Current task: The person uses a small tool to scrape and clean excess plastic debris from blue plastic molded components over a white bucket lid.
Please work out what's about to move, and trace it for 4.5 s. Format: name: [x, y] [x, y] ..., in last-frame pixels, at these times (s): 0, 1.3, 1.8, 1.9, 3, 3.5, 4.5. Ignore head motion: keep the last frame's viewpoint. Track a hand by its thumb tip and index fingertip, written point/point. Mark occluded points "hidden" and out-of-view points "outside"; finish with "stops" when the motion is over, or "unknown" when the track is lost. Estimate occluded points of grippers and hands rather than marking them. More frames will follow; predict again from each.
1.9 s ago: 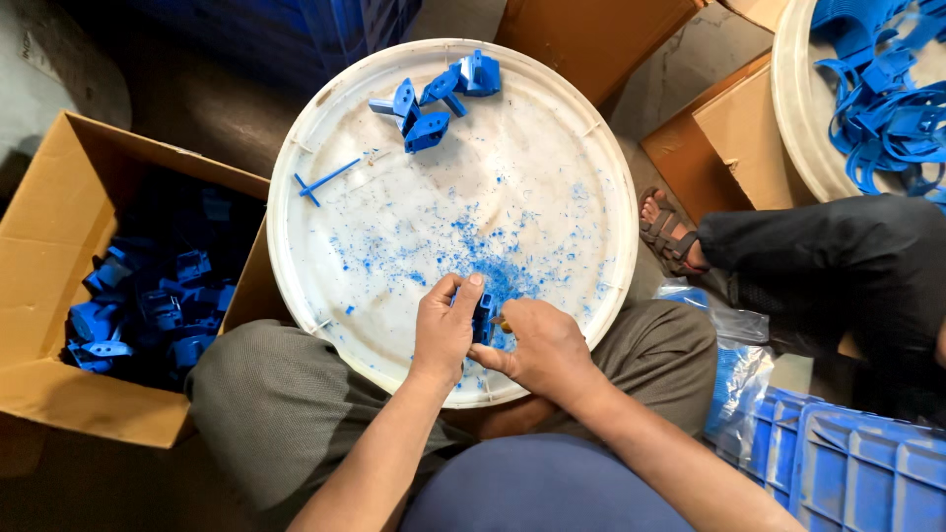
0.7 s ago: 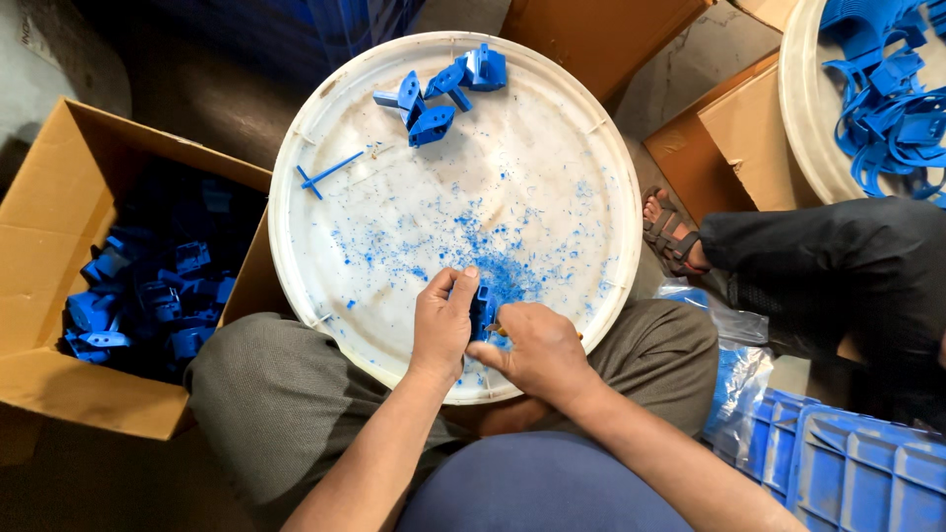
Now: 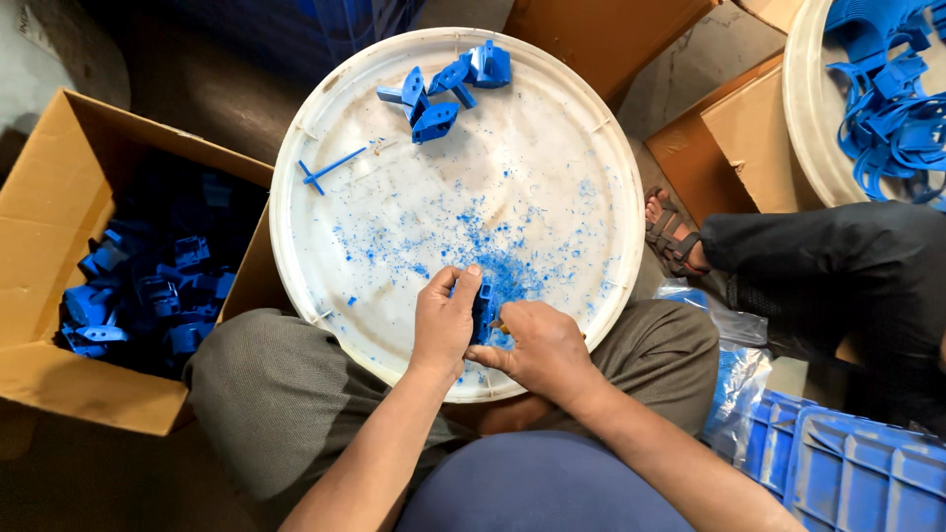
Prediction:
left hand: [474, 268]/[476, 294] [447, 274]/[456, 274] [448, 273]/[457, 275] [447, 273]/[457, 275] [472, 265]/[471, 278] [452, 253]/[456, 276] [456, 256]/[459, 277]
right hand: [469, 357]/[511, 331] [478, 329]/[512, 331] [480, 327]/[509, 335] [480, 326]/[506, 334] [500, 278]/[510, 282] [495, 326]/[499, 324] [471, 337]/[493, 308]

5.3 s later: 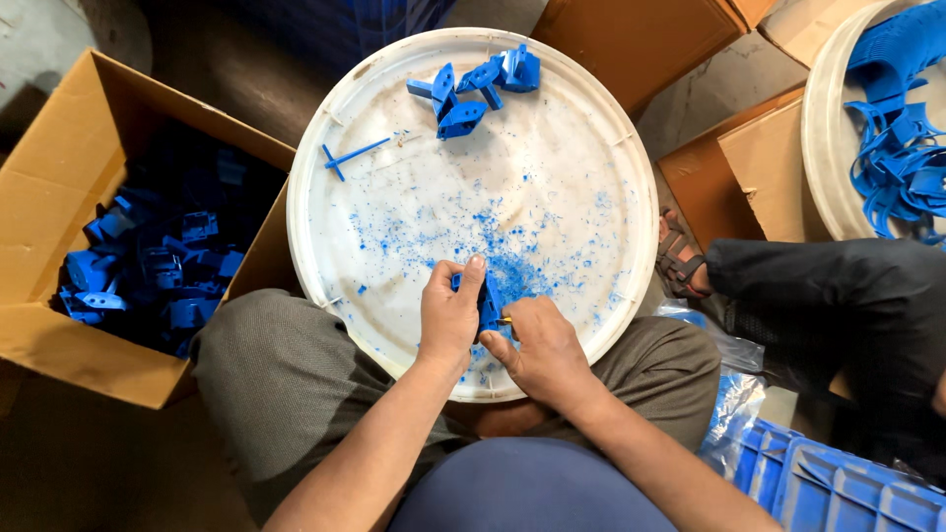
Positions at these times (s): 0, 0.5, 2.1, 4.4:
left hand: [477, 260]/[475, 279] [474, 260]/[471, 282] [483, 267]/[476, 292] [513, 197]/[512, 203]
right hand: [480, 341]/[503, 321] [487, 340]/[509, 312] [486, 348]/[507, 327] [606, 281]/[595, 269]

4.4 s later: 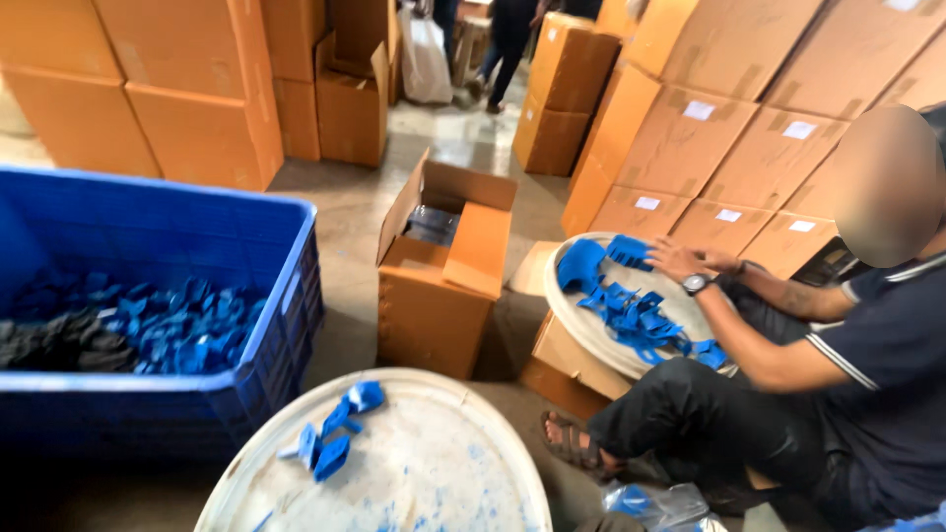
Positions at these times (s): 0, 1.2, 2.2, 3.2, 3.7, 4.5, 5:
left hand: [375, 488]/[377, 493] outside outside outside outside outside outside
right hand: [473, 511]/[465, 506] outside outside outside outside outside outside

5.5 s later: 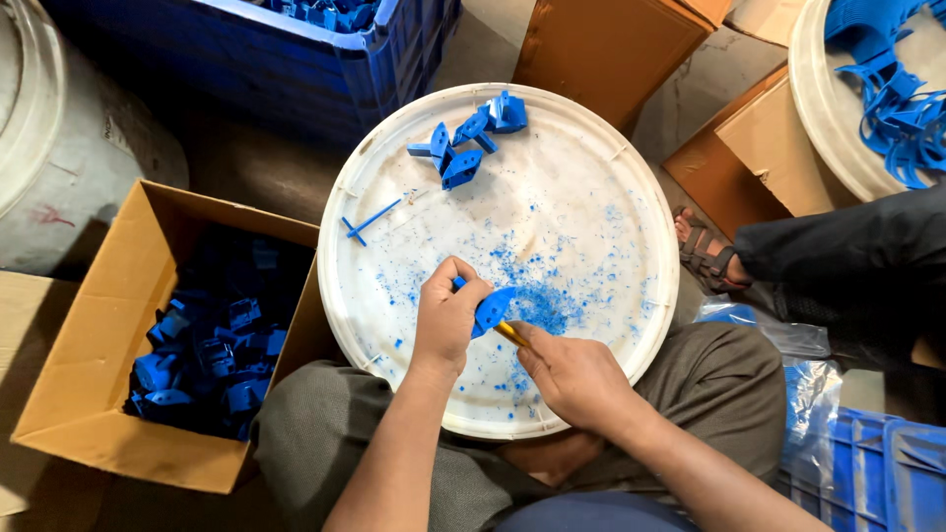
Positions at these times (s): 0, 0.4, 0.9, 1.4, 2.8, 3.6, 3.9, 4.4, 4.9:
blue plastic molded component: [491, 309] [492, 313] [492, 314] [491, 315] [499, 302] [511, 330] [513, 334] [513, 333] [512, 324]
small yellow utility knife: [510, 332] [498, 353] [511, 337] [515, 341] [555, 301] [530, 345] [531, 348] [529, 348] [532, 336]
left hand: [487, 284]/[476, 289] [484, 288]/[475, 293] [485, 290]/[478, 292] [485, 293]/[477, 294] [498, 277]/[499, 275] [528, 366]/[528, 317] [528, 374]/[530, 326] [528, 377]/[533, 328] [545, 363]/[534, 318]
right hand: [521, 354]/[513, 324] [511, 372]/[497, 357] [522, 356]/[515, 332] [526, 363]/[518, 351] [558, 323]/[541, 314] [549, 353]/[543, 336] [548, 359]/[548, 340] [547, 360]/[549, 341] [547, 352]/[548, 331]

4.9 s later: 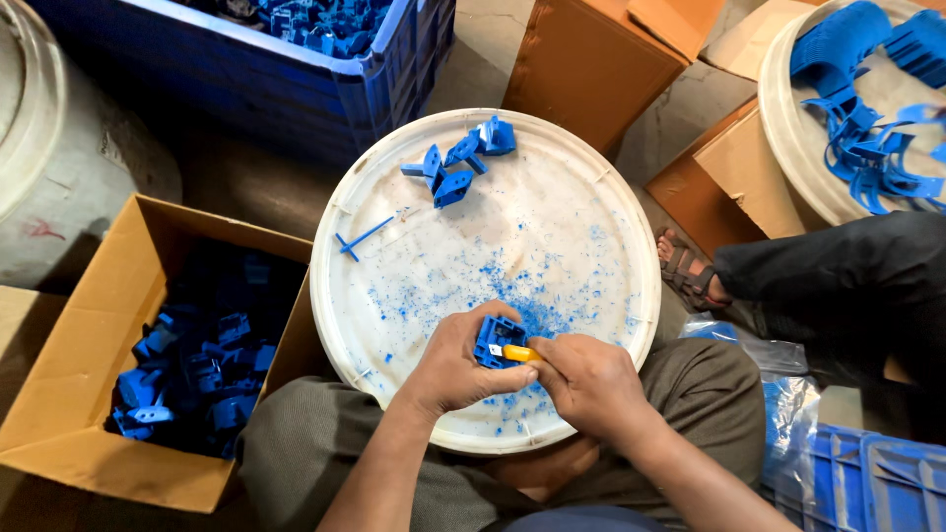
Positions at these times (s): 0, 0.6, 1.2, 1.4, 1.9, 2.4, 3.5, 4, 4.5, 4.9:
small yellow utility knife: [517, 353] [518, 350] [517, 330] [536, 331] [525, 347] [523, 349] [523, 341] [528, 345] [526, 346] [523, 339]
left hand: [530, 380]/[520, 335] [535, 372]/[519, 329] [540, 345]/[508, 310] [533, 352]/[510, 316] [527, 371]/[517, 324] [531, 372]/[518, 328] [534, 362]/[517, 327] [518, 357]/[514, 319] [518, 358]/[515, 324] [527, 358]/[511, 322]
right hand: [532, 369]/[534, 348] [530, 365]/[531, 349] [537, 346]/[528, 332] [545, 343]/[533, 335] [534, 358]/[535, 344] [531, 363]/[532, 346] [534, 353]/[530, 339] [538, 348]/[539, 347] [534, 350]/[535, 349] [532, 351]/[530, 327]

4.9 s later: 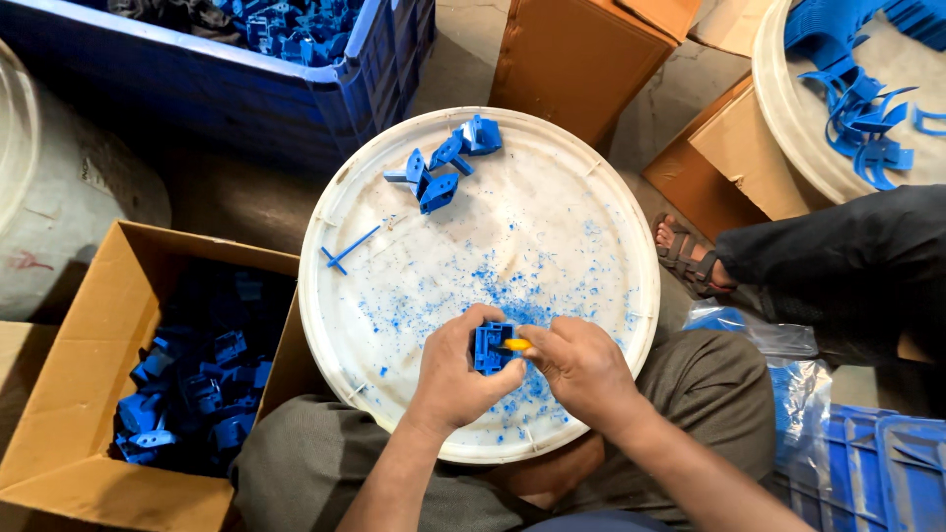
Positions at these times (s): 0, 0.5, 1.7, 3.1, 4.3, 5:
right hand: [526, 356]/[523, 331] [532, 342]/[531, 358] [522, 352]/[523, 369] [524, 348]/[518, 335] [527, 346]/[524, 345] [528, 349]/[521, 336]

